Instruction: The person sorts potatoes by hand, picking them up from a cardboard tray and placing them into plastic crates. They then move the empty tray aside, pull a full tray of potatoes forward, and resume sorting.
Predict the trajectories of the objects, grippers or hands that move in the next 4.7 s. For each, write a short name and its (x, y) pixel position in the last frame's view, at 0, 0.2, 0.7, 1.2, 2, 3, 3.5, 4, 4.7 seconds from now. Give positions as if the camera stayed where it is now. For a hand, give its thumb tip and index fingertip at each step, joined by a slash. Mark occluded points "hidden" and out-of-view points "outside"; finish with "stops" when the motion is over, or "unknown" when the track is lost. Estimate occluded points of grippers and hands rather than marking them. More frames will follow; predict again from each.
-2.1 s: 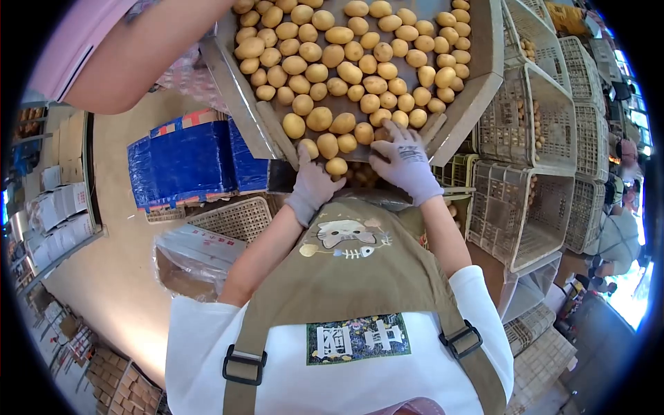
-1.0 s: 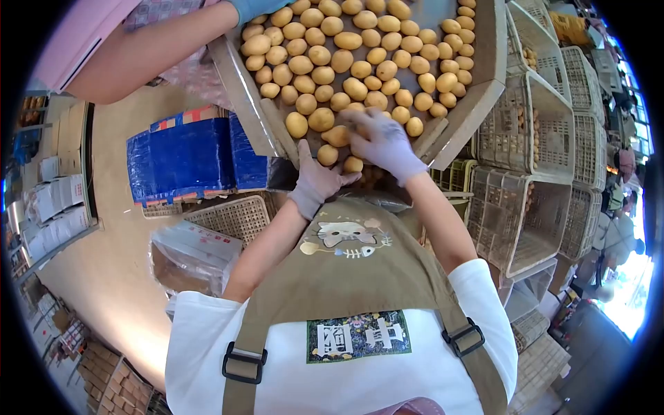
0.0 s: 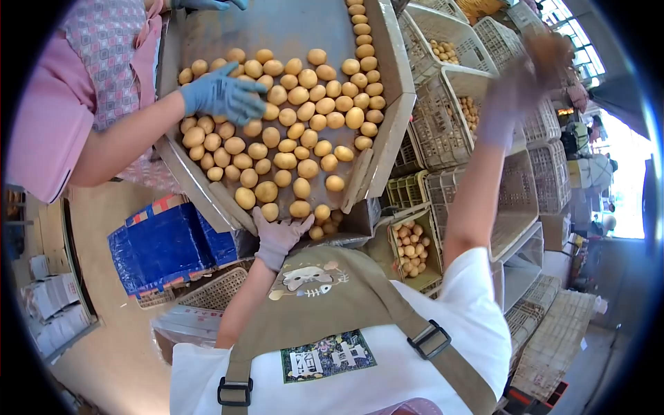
large yellow potato: hidden hidden hidden hidden hidden hidden hidden (271, 178) (291, 174)
left hand: (253, 205)/(287, 195) (253, 206)/(286, 197) (257, 204)/(292, 190) (267, 205)/(296, 193) (271, 210)/(289, 201) (259, 203)/(292, 195) (261, 206)/(285, 195) (270, 206)/(287, 193) (272, 204)/(287, 190)
right hand: (502, 58)/(520, 44) (418, 74)/(426, 49) (310, 179)/(309, 155) (292, 181)/(287, 171) (318, 191)/(317, 175) (331, 173)/(326, 154) (300, 190)/(294, 176) (267, 186)/(260, 179) (298, 166)/(289, 157)

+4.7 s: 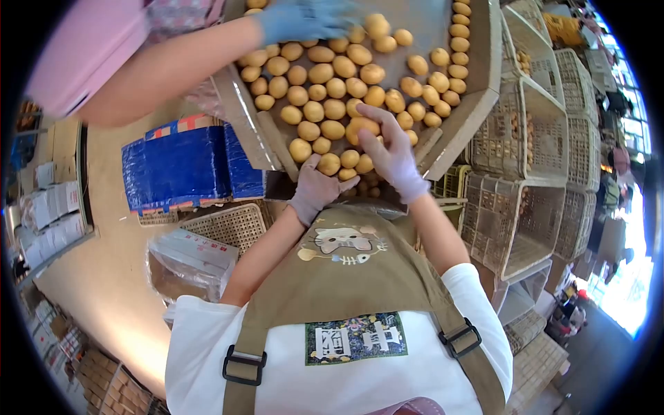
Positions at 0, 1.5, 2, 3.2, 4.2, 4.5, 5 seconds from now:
large yellow potato: (362, 130) (503, 206) hidden hidden hidden hidden hidden
round yellow potato: hidden hidden hidden (392, 52) (388, 75) (456, 122) hidden
left hand: (321, 152)/(341, 143) (337, 188)/(353, 178) (322, 163)/(344, 162) (321, 163)/(333, 159) (296, 149)/(332, 147) (298, 152)/(333, 145) (304, 148)/(336, 147)
right hand: (374, 124)/(364, 110) (491, 203)/(519, 194) (466, 192)/(483, 177) (366, 142)/(373, 116) (386, 83)/(386, 66) (466, 121)/(460, 102) (534, 250)/(532, 242)

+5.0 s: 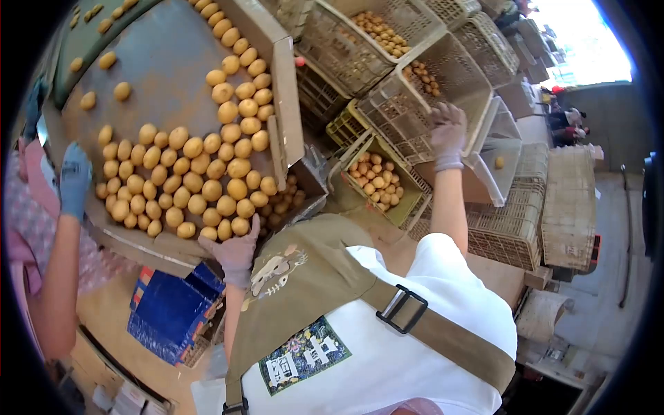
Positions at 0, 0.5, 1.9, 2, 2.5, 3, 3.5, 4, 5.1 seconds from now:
blemished yellow potato: hidden hidden (173, 136) (191, 143) hidden hidden hidden hidden hidden
oval yellow potato: hidden hidden hidden hidden (195, 135) (195, 135) (185, 138) (370, 166) hidden
round yellow potato: hidden hidden hidden hidden hidden hidden hidden (226, 159) (211, 173)
left hand: (199, 231)/(220, 206) (212, 232)/(219, 217) (202, 233)/(222, 204) stops
right hand: (458, 110)/(449, 105) (253, 205)/(238, 190) (174, 147)/(172, 124) (191, 155)/(189, 130) (239, 168)/(220, 152) (233, 206)/(215, 192) (193, 148)/(184, 133) (370, 164)/(372, 145) (208, 188)/(199, 173)

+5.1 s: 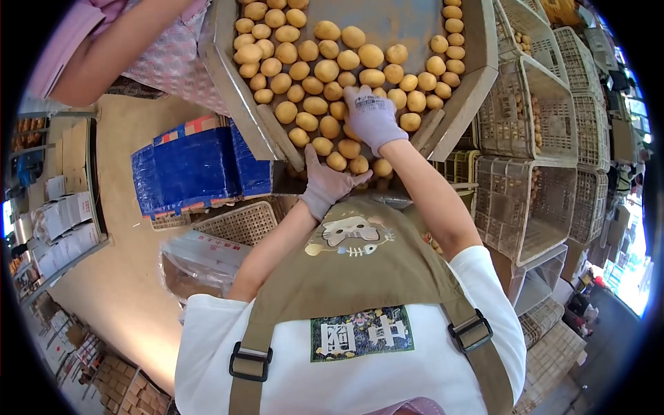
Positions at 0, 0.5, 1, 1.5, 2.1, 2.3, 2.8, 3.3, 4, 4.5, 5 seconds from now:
round yellow potato: (358, 104) (382, 114) (403, 133) hidden hidden hidden hidden hidden hidden hidden hidden
scarred yellow potato: hidden (398, 68) (398, 68) (398, 68) (393, 75) (399, 73) (425, 89) (424, 100) hidden hidden hidden
right hand: (349, 113)/(352, 95) (401, 105)/(374, 103) (418, 131)/(397, 122) (410, 161)/(416, 139) (393, 92)/(384, 78) (391, 78)/(391, 62) (423, 95)/(413, 87) (445, 100)/(419, 78) (467, 104)/(472, 79) (413, 119)/(420, 104) (376, 166)/(375, 142)

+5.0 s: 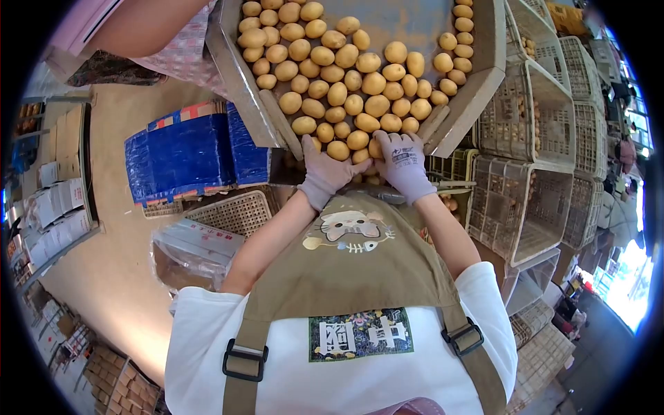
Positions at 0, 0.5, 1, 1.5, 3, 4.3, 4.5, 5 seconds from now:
oval yellow potato: (378, 147) (402, 125) (391, 113) (368, 102) (380, 113) (375, 119) hidden hidden
left hand: (310, 128)/(346, 120) (304, 130)/(350, 120) (305, 129)/(349, 120) (306, 130)/(347, 120) (310, 129)/(349, 121) (308, 131)/(347, 124) (309, 139)/(326, 139) (301, 128)/(336, 128)
right hand: (379, 159)/(379, 134) (422, 130)/(385, 109) (392, 117)/(385, 99) (381, 110)/(387, 88) (367, 126)/(386, 100) (365, 126)/(370, 96) (374, 133)/(371, 113) (370, 147)/(368, 121)

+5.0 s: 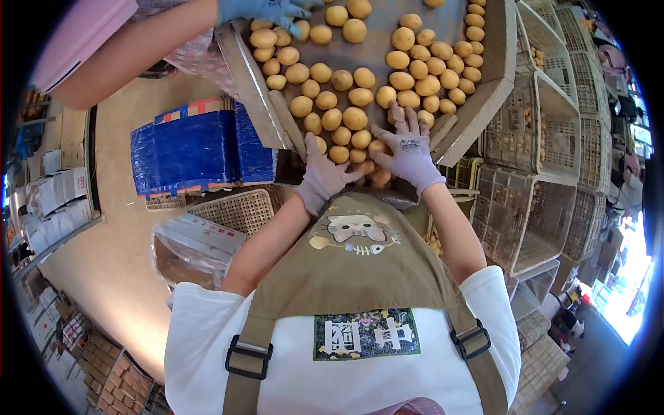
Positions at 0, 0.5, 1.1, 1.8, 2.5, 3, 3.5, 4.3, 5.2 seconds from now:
spotted yellow potato: hidden (353, 117) (374, 110) (410, 109) (398, 129) hidden hidden hidden hidden
left hand: (309, 131)/(343, 132) (310, 132)/(350, 133) (309, 130)/(352, 132) (306, 131)/(354, 132) (308, 130)/(356, 127) (309, 130)/(354, 130) (328, 147)/(343, 141) (331, 142)/(344, 141) (335, 140)/(349, 138)
right hand: (376, 153)/(376, 126) (363, 116)/(350, 92) (365, 121)/(383, 99) (392, 121)/(419, 94) (383, 140)/(384, 112) (411, 142)/(409, 117) (382, 150)/(383, 128) (377, 134)/(380, 110) (362, 142)/(363, 115)

